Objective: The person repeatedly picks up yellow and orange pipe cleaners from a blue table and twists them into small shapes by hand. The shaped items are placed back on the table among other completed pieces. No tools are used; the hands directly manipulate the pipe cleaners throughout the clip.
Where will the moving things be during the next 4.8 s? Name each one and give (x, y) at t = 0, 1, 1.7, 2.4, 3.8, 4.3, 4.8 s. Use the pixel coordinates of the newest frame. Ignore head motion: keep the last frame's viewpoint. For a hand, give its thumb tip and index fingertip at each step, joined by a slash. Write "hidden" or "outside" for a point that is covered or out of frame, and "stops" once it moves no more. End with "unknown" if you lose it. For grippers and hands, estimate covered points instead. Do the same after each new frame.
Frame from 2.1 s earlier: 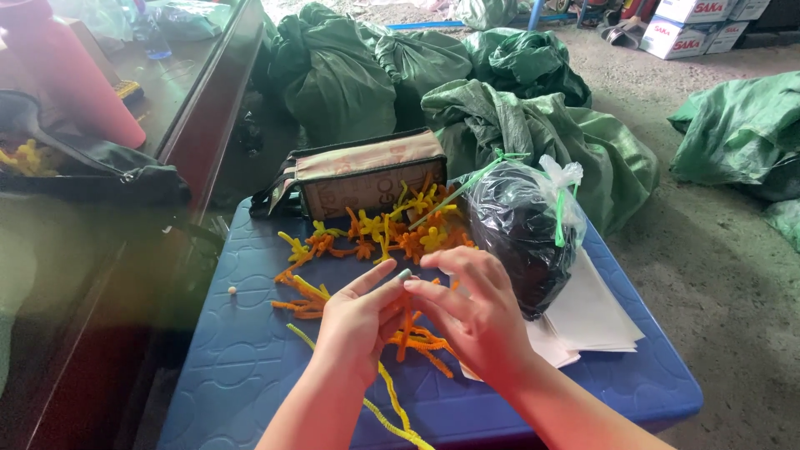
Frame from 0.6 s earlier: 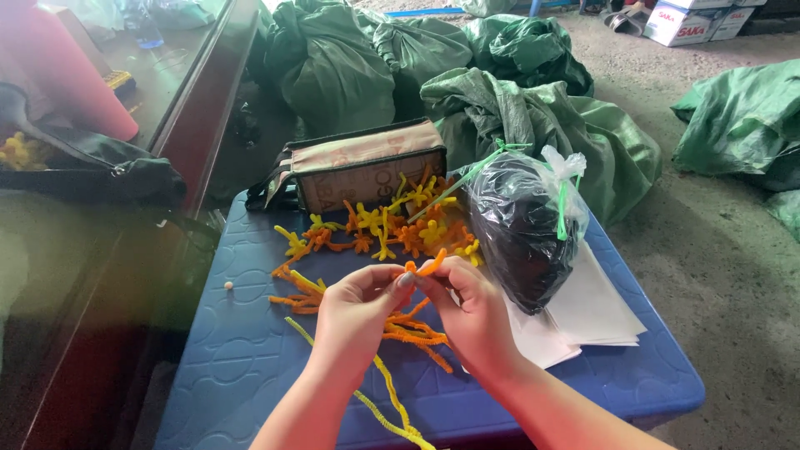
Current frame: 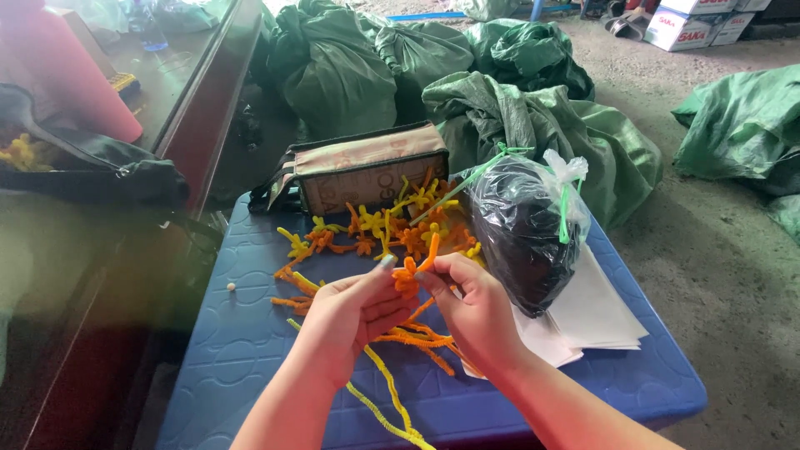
orange pipe cleaner flower: (409, 274) (411, 272) (410, 284) (406, 283) (408, 280) (419, 287) (422, 295)
left hand: (391, 261)/(408, 277) (403, 271)/(413, 272) (400, 281)/(415, 294) (399, 277)/(412, 287) (412, 286)/(415, 280) (416, 284)/(420, 278) (421, 302)/(425, 297)
right hand: (420, 277)/(419, 277) (414, 275)/(413, 275) (437, 277)/(411, 298) (427, 281)/(417, 268) (428, 269)/(424, 267) (424, 273)/(421, 272) (424, 281)/(418, 243)

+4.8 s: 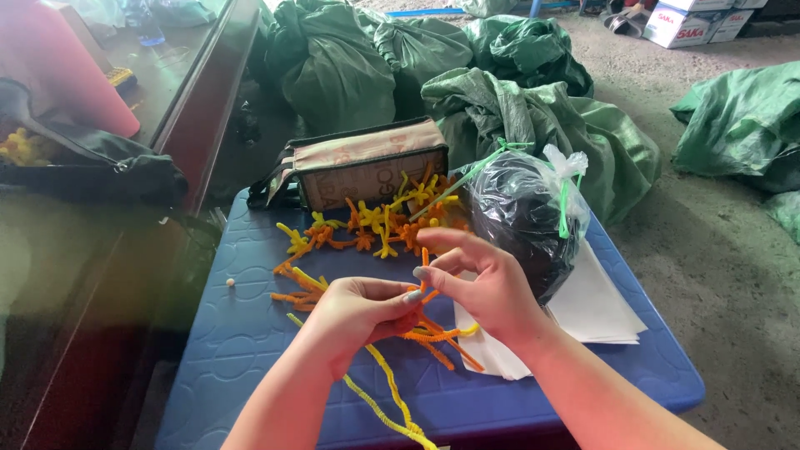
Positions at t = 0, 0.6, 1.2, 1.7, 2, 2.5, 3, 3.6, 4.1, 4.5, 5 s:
orange pipe cleaner flower: (421, 290) (421, 301) (413, 280) (400, 280) (403, 282) (406, 277) (396, 266) (399, 273) (400, 270) (399, 280) (401, 279)
left hand: (420, 296)/(424, 291) (420, 305)/(426, 305) (405, 266)/(413, 267) (394, 259)/(399, 260) (402, 264)/(408, 267) (397, 262)/(376, 253) (403, 269)/(391, 244) (400, 269)/(412, 274) (405, 270)/(406, 268) stops
right hand: (423, 275)/(418, 238) (421, 288)/(420, 292) (417, 297)/(410, 281) (421, 297)/(421, 276) (419, 298)/(411, 285) (417, 287)/(414, 284) (406, 278)/(396, 278) (422, 292)/(412, 277) (413, 288)/(408, 292) (418, 281)/(421, 248) (417, 301)/(409, 287)

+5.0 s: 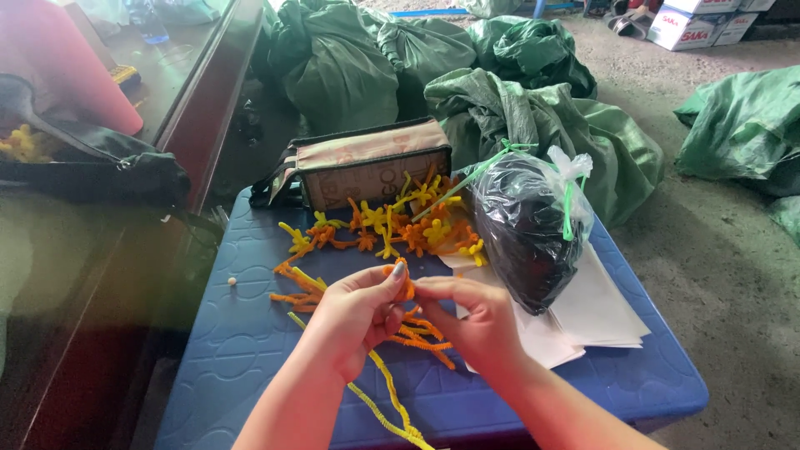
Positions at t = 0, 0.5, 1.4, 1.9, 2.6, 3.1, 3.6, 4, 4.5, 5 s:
left hand: (404, 269)/(409, 274) (405, 266)/(410, 270) (412, 273)/(417, 270) (396, 258)/(422, 277) (401, 277)/(412, 275) (390, 274)/(415, 274) (404, 258)/(424, 268) (431, 280)/(428, 271) (431, 293)/(426, 287) (424, 304)/(428, 300)
right hand: (420, 302)/(413, 288) (420, 299)/(409, 291) (425, 276)/(415, 286) (417, 280)/(417, 279) (427, 266)/(414, 279) (426, 279)/(422, 273) (426, 277)/(423, 264) (427, 277)/(422, 277) (426, 286)/(421, 287) (419, 292)/(409, 260)

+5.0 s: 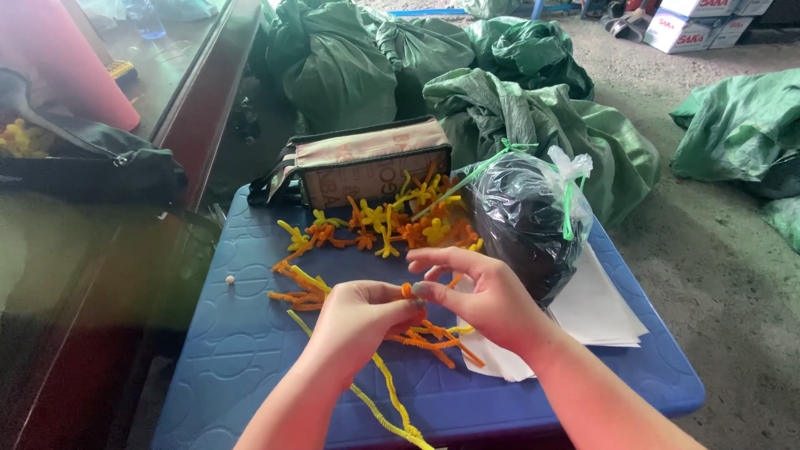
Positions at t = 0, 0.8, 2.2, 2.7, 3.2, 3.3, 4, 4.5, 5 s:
orange pipe cleaner flower: (408, 291) (406, 277) (414, 284) (420, 284) (414, 276) (414, 277) (418, 278) (408, 262) (413, 265)
left hand: (424, 303)/(428, 299) (424, 277)/(420, 285) (411, 278)/(418, 281) (421, 275)/(426, 284) (422, 274)/(428, 277) (421, 274)/(427, 275) (418, 286)/(416, 279) (414, 268)/(408, 259) (411, 275)/(409, 264)
right hand: (419, 291)/(409, 259) (420, 270)/(419, 265) (427, 297)/(422, 280) (434, 297)/(431, 285) (428, 287)/(422, 287) (427, 282)/(422, 289) (427, 289)/(428, 294) (424, 277)/(422, 277) (426, 276)/(423, 287)

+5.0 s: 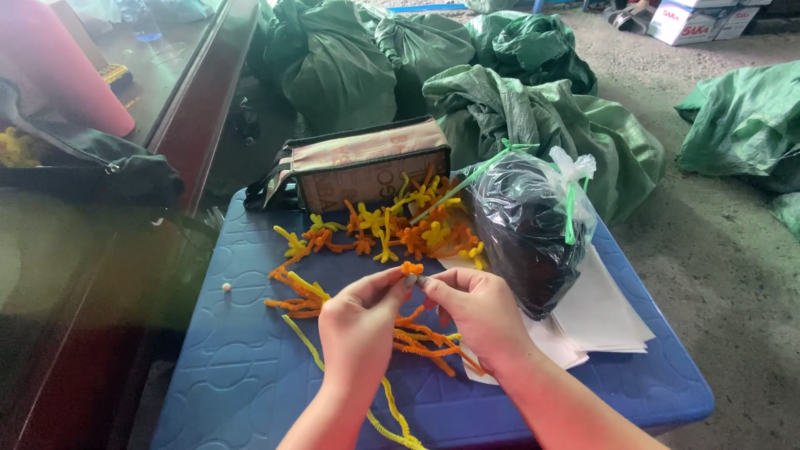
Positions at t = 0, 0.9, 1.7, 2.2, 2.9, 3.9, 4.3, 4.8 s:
orange pipe cleaner flower: (411, 270) (406, 272) (399, 279) (413, 222) (410, 237) hidden hidden hidden
long orange pipe cleaner: (411, 316) (411, 316) (411, 316) (411, 316) (398, 323) (396, 216) (405, 283) (421, 283)
left hand: (408, 282)/(407, 270) (407, 279)/(409, 269) (364, 269)/(396, 272) (358, 276)/(376, 269) (377, 324)/(362, 295) (363, 314)/(349, 291) (320, 236)/(324, 205) (414, 277)/(416, 315)
right hand: (424, 282)/(421, 294) (422, 286)/(418, 291) (414, 294)/(413, 285) (423, 229)/(418, 219) (412, 312)/(416, 314) (459, 250)/(455, 247) (450, 251)/(438, 254) (425, 280)/(429, 282)

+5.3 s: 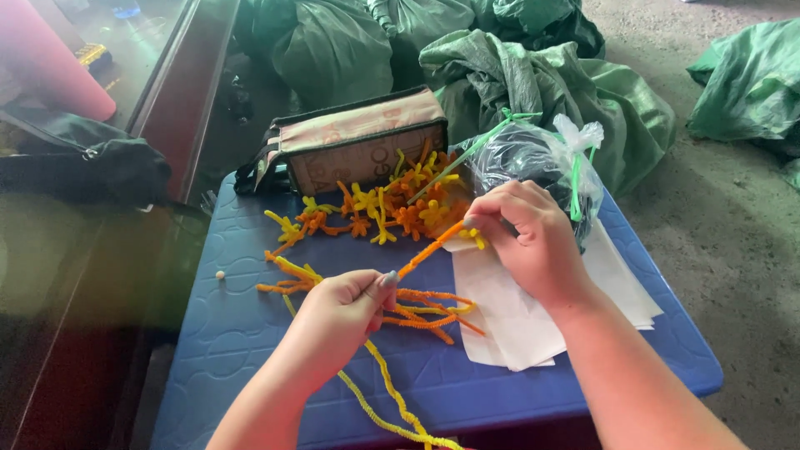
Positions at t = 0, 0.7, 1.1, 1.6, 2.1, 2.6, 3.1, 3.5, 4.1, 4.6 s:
long orange pipe cleaner: (415, 261) (406, 290) (409, 275) (403, 265) (420, 301) (427, 322) (439, 323) (447, 317) (438, 322) (438, 324)
left hand: (390, 274)/(387, 316) (408, 293)/(415, 310) (408, 290)/(412, 299) (406, 278)/(409, 298) (383, 245)/(389, 248) (386, 245)/(394, 257) (386, 253)/(391, 254) (395, 261)/(401, 271) (392, 253)/(403, 259) (391, 252)/(399, 260)
right hand: (470, 218)/(473, 220) (418, 286)/(407, 291) (417, 278)/(414, 271) (416, 262)/(417, 255) (398, 283)/(394, 274) (388, 289)/(385, 297) (395, 292)/(387, 296) (403, 298)/(395, 298) (404, 287)/(401, 274) (407, 272)/(412, 270)

